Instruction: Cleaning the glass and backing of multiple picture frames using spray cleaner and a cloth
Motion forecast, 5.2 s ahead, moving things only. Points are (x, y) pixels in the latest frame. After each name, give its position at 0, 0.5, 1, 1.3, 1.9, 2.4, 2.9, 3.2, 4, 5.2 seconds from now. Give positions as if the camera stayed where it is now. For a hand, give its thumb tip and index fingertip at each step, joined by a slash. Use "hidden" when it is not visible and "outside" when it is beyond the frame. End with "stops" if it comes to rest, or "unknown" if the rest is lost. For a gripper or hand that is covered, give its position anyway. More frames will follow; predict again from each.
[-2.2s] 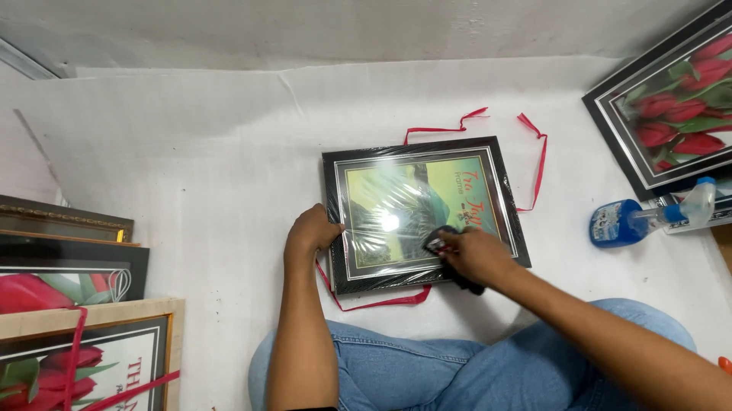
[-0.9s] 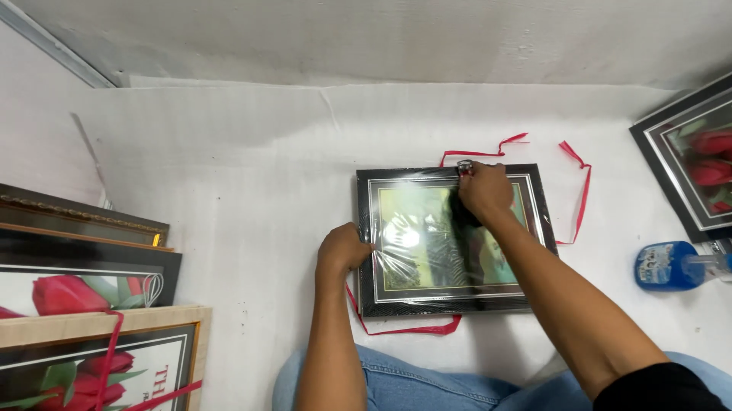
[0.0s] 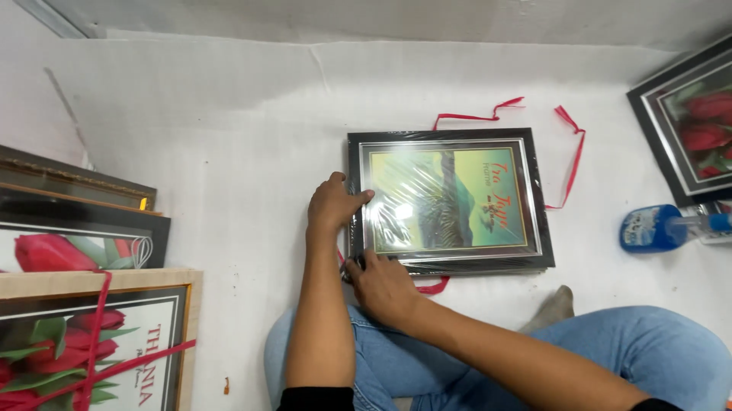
black picture frame with mountain print: (450, 202) (444, 207) (449, 211) (453, 214) (462, 214) (449, 212) (451, 215) (450, 218) (451, 219) (452, 213)
dark cloth with red and white print: (351, 267) (486, 278) (544, 223) (529, 157) (378, 187) (476, 220) (386, 212) (412, 180) (538, 189) (394, 213)
left hand: (369, 196)/(343, 182) (373, 204)/(347, 178) (376, 208)/(350, 183) (369, 206)/(347, 187) (346, 184)/(339, 179) (371, 195)/(348, 172) (358, 192)/(349, 176) (364, 194)/(349, 178) stops
right hand: (360, 275)/(353, 259) (495, 289)/(486, 271) (547, 232)/(542, 216) (526, 166)/(528, 153) (377, 204)/(370, 184) (477, 240)/(475, 214) (377, 228)/(374, 206) (413, 194)/(409, 172) (542, 200)/(533, 183) (386, 233)/(377, 210)

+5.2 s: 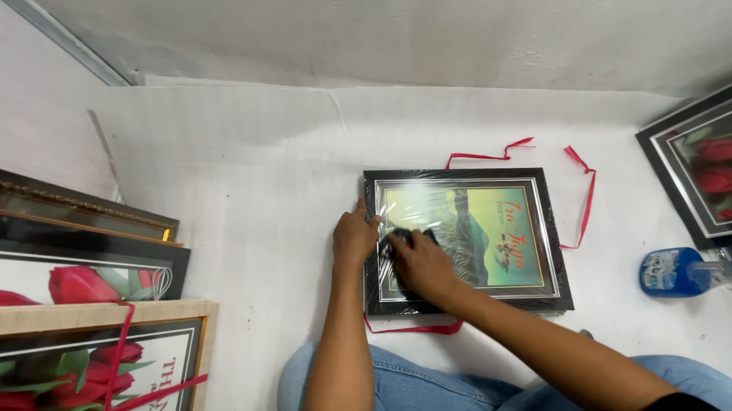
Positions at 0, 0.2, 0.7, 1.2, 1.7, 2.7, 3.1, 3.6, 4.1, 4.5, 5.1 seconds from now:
dark cloth with red and white print: (407, 240) (381, 186) (386, 261) (505, 290) (438, 267) (427, 216) (498, 191) (488, 177) (389, 191) (431, 289) (571, 299)
left hand: (377, 219)/(361, 204) (375, 217)/(363, 204) (374, 197)/(368, 206) (388, 215)/(361, 198) (383, 214)/(366, 201) (380, 217)/(365, 203) (381, 217)/(365, 202) (381, 215)/(366, 202) (362, 208)/(362, 205) (384, 217)/(360, 197) (387, 219)/(362, 199)
right hand: (399, 259)/(390, 236) (388, 198)/(383, 185) (386, 279)/(376, 258) (500, 307)/(493, 282) (414, 285)/(406, 262) (393, 229)/(389, 209) (487, 205)/(485, 186) (489, 186)/(493, 179) (383, 206)/(376, 195) (411, 303)/(397, 283) (577, 296)/(572, 294)

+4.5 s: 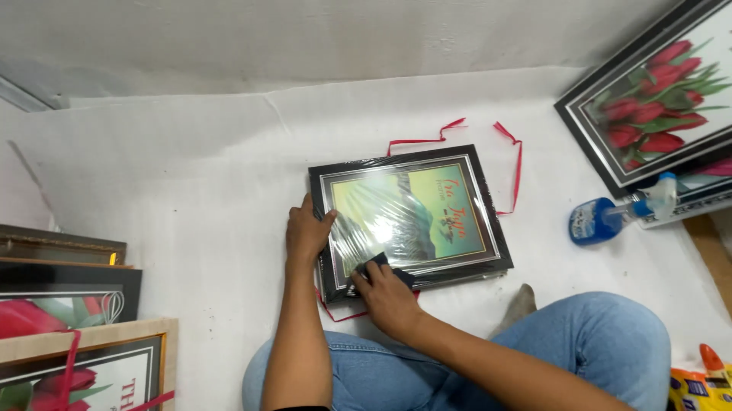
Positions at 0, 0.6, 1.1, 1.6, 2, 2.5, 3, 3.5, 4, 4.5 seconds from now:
black picture frame with mountain print: (408, 220) (405, 225) (410, 228) (413, 228) (414, 224) (409, 222) (409, 215) (424, 177) (367, 125) (283, 37)
dark cloth with red and white print: (377, 272) (508, 263) (480, 161) (516, 181) (533, 187) stops
left hand: (335, 213)/(310, 197) (338, 215)/(313, 199) (337, 218)/(313, 203) (338, 219)/(314, 208) (332, 219)/(319, 235) (335, 213)/(316, 226) (324, 200)/(320, 216) (297, 185)/(318, 196) (259, 191)/(286, 198) (191, 199)/(220, 189)
right hand: (369, 291)/(354, 274) (519, 262)/(515, 261) (479, 168)/(474, 156) (519, 192)/(518, 170) (497, 215)/(505, 213) (484, 212)/(497, 213) (490, 196)/(501, 201) (571, 127)/(533, 132) (429, 178)/(417, 172) (363, 85)/(354, 79)

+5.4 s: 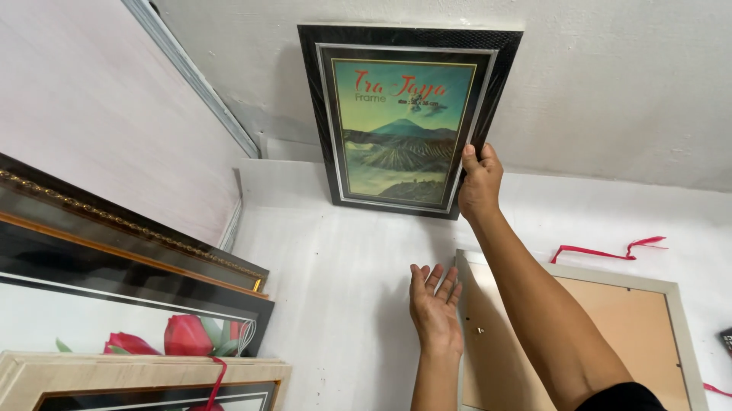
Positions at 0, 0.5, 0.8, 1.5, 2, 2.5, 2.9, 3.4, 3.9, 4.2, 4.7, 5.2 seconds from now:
black picture frame with mountain print: (404, 126) (407, 147) stops
dark cloth with red and white print: (726, 340) (726, 340) (726, 340) outside (586, 303) (572, 333) (591, 325) (610, 366) (617, 343) (505, 352) (575, 409) (515, 391)
left hand: (412, 271)/(430, 266) (439, 261)/(434, 264) (466, 287)/(441, 275) (458, 285)/(433, 273) (542, 308)/(536, 291) (551, 333)/(558, 325) (578, 338)/(554, 299) (587, 345)/(581, 333) (458, 314)/(439, 302) stops
right hand: (469, 147)/(462, 147) (493, 161)/(493, 159) (673, 291)/(676, 279) outside (640, 331)/(616, 331) (596, 346)/(579, 325) (603, 354)/(631, 296) (607, 361)/(598, 347) (589, 361)/(599, 319) (473, 376)/(487, 335) outside/(554, 395) outside/(494, 376)

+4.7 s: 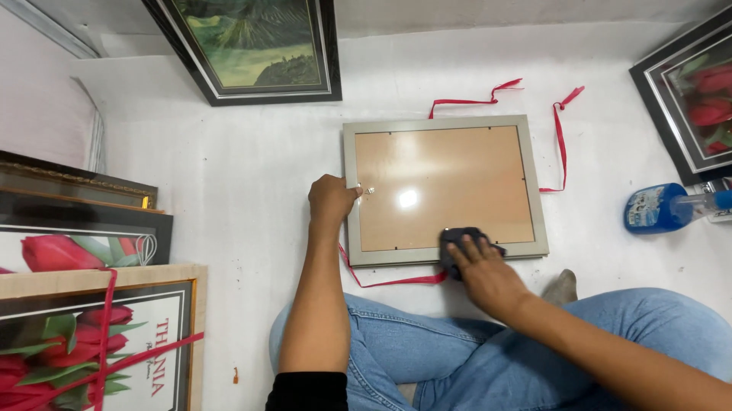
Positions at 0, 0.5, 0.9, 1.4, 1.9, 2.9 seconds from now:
dark cloth with red and white print: (467, 250) (415, 250) (411, 250) (479, 240) (409, 224) (418, 200)
left hand: (360, 192)/(344, 187) (362, 194)/(346, 190) (358, 195)/(346, 190) (361, 197)/(346, 188) (365, 199)/(351, 191) (460, 276)/(452, 240)
right hand: (470, 272)/(451, 245) (403, 279)/(399, 243) (420, 275)/(399, 250) (471, 263)/(471, 235) (415, 256)/(396, 221) (422, 223)/(415, 205)

